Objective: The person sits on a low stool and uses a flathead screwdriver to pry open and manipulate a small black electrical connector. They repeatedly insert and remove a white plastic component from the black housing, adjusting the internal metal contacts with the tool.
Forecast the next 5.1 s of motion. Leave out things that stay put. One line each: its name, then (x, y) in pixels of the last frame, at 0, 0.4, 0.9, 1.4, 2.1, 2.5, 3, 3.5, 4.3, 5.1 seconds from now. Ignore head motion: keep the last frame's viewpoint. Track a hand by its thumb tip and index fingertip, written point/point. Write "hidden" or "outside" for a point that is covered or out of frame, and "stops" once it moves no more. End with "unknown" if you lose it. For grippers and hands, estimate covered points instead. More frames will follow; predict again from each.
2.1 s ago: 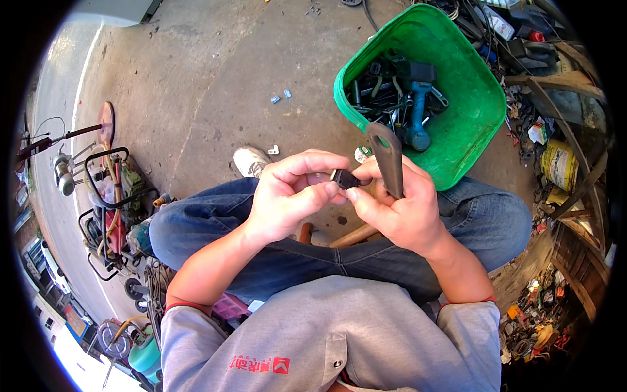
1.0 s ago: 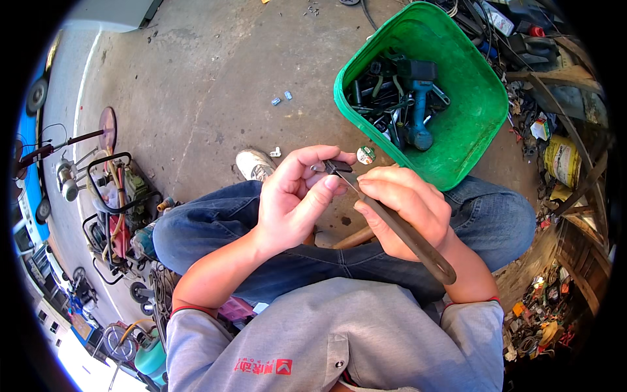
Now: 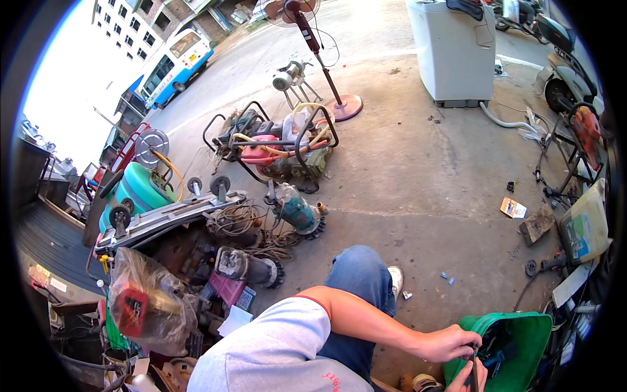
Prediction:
small black switch housing: (473, 351) (468, 354) (462, 348) (458, 351) (459, 348) (459, 348) (462, 349) (461, 349) (460, 349) (465, 340)
flat metal prying tool with a hole in the handle: (474, 376) (470, 382) outside outside outside outside outside outside outside outside
left hand: (471, 351)/(477, 347) (465, 357)/(471, 353) (456, 350)/(469, 344) (452, 347)/(466, 346) (452, 345)/(469, 341) (450, 349)/(468, 342) (453, 349)/(471, 344) (454, 349)/(469, 344) (453, 347)/(470, 344) (466, 331)/(471, 334)
right hand: (468, 356)/(472, 353) (464, 359)/(466, 358) (458, 367)/(470, 364) (453, 366)/(466, 363) (453, 369)/(469, 361) (453, 371)/(467, 362) (452, 369)/(468, 361) (451, 366)/(461, 363) (451, 366)/(464, 360) (468, 367)/(477, 367)

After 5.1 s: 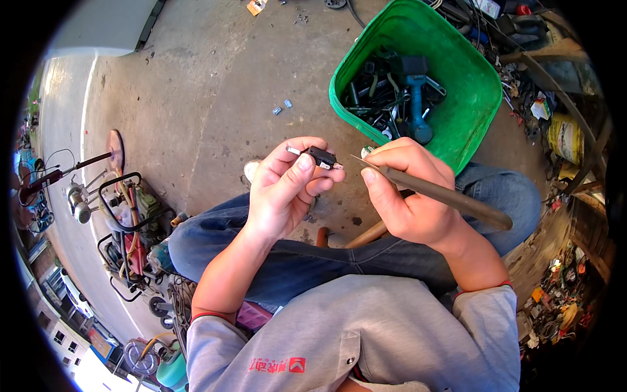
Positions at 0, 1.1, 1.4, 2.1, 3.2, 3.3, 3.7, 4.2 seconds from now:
small black switch housing: (321, 157) (328, 161) (329, 162) (329, 163) (322, 172) (326, 174) (329, 171) (342, 173)
flat metal prying tool with a hole in the handle: (436, 192) (389, 233) (383, 235) (402, 227) hidden hidden hidden hidden
left hand: (300, 156)/(320, 142) (312, 159)/(320, 143) (317, 162)/(320, 147) (314, 166)/(318, 146) (313, 183)/(311, 158) (317, 184)/(316, 160) (321, 181)/(318, 155) (333, 186)/(335, 156)
right hand: (370, 172)/(376, 163) (365, 192)/(367, 176) (364, 194)/(365, 180) (360, 188)/(367, 179) (346, 179)/(343, 187) (347, 179)/(345, 189) (350, 178)/(350, 178) (358, 184)/(356, 167)

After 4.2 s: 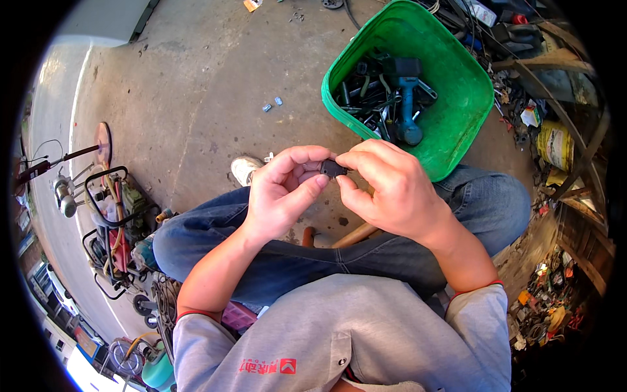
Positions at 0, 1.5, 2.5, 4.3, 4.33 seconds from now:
small black switch housing: (333, 169) (329, 157) (323, 143) (341, 151) (341, 152)
left hand: (323, 182)/(326, 152) (326, 167)/(324, 152) (314, 144)/(313, 137) (333, 164)/(342, 140) (333, 164)/(342, 140)
right hand: (349, 181)/(347, 163) (346, 171)/(344, 161) (336, 156)/(339, 151) (353, 161)/(347, 141) (353, 162)/(346, 141)

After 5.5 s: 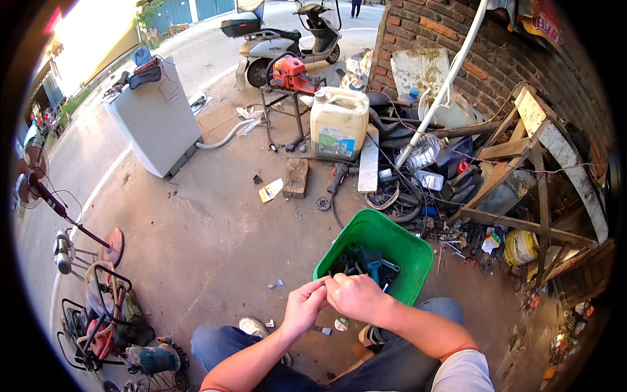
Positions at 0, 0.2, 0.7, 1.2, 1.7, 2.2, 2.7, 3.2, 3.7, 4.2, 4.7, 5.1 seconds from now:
small black switch housing: hidden hidden (319, 289) (320, 299) (313, 309) (313, 312) (313, 312) (303, 307) (293, 315) (307, 321) (312, 325) (312, 327)
small black switch cover: hidden hidden hidden (321, 289) (342, 287) hidden hidden hidden hidden hidden hidden hidden
thin bent metal wire clip: hidden hidden hidden hidden hidden hidden hidden (329, 312) (315, 307) (302, 302) stops
left hand: (322, 289)/(331, 280) (322, 289)/(331, 282) (314, 291)/(324, 281) (308, 301)/(320, 288) (301, 309)/(316, 295) (298, 311)/(313, 298) (299, 311)/(313, 297) (291, 305)/(302, 294) (288, 317)/(293, 304) (303, 325)/(307, 309) (307, 331)/(305, 316) (309, 334)/(311, 320)
right hand: (331, 292)/(337, 289) (334, 296)/(335, 291) (328, 292)/(326, 286) (329, 291)/(322, 280) (352, 270)/(334, 278) (333, 305)/(318, 308) (330, 309)/(323, 311) (334, 308)/(332, 313) (318, 313)/(318, 319) (323, 318)/(324, 324) (321, 323)/(322, 326) (321, 324)/(324, 326)

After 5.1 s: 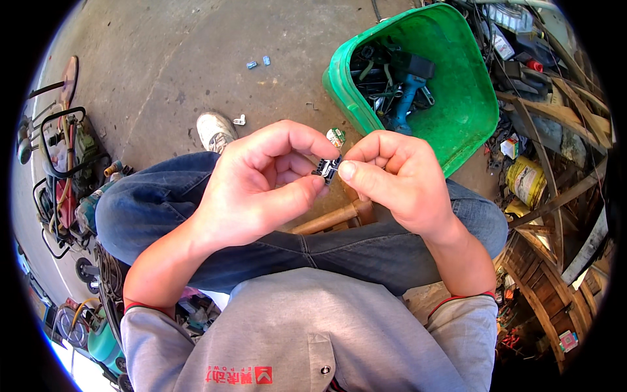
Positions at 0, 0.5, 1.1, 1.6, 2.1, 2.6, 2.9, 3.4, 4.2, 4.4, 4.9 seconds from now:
small black switch housing: (327, 170) (326, 170) (328, 175) (329, 170) (328, 168) (327, 168) (328, 170) (319, 165) (319, 153) stops
left hand: (318, 186)/(328, 153) (315, 188)/(327, 154) (313, 189)/(325, 164) (314, 186)/(316, 160) (318, 185)/(320, 151) (318, 185)/(320, 153) (314, 184)/(326, 157) (315, 178)/(325, 152) (316, 168)/(324, 140) stops
right hand: (349, 169)/(348, 171) (346, 170)/(348, 172) (350, 178)/(349, 175) (346, 182)/(348, 176) (347, 176)/(347, 170) (349, 169)/(346, 169) (350, 166)/(345, 166) (345, 171)/(346, 172) (342, 172)/(346, 177) (340, 173)/(345, 178) (344, 167)/(346, 173)

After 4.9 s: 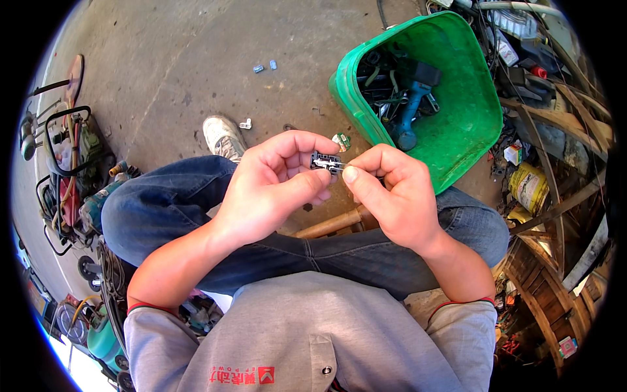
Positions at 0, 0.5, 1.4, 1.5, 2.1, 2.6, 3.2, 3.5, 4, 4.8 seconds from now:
small black switch housing: (326, 163) (328, 167) (253, 143) (255, 134) (318, 142) (349, 167) (345, 181) (344, 187) (342, 193) (338, 180)
small black switch cover: (380, 179) hidden hidden hidden (402, 133) hidden hidden hidden hidden hidden
thin bent metal wire clip: (317, 112) (317, 112) hidden hidden hidden (382, 195) (370, 200) (364, 202) (351, 201) (352, 190)
left hand: (323, 177)/(332, 149) (321, 181)/(331, 150) (253, 150)/(248, 119) (257, 143)/(252, 118) (305, 155)/(320, 102) (331, 181)/(352, 134) (322, 198)/(356, 155) (321, 200)/(359, 163) (323, 205)/(352, 169) (340, 205)/(343, 167)
right hand: (350, 175)/(352, 181) (354, 170)/(354, 173) (317, 120)/(321, 120) (315, 121)/(319, 122) (409, 144)/(409, 124) (405, 192)/(406, 191) (413, 193)/(403, 185) (402, 196)/(390, 182) (396, 204)/(382, 181) (387, 199)/(379, 172)

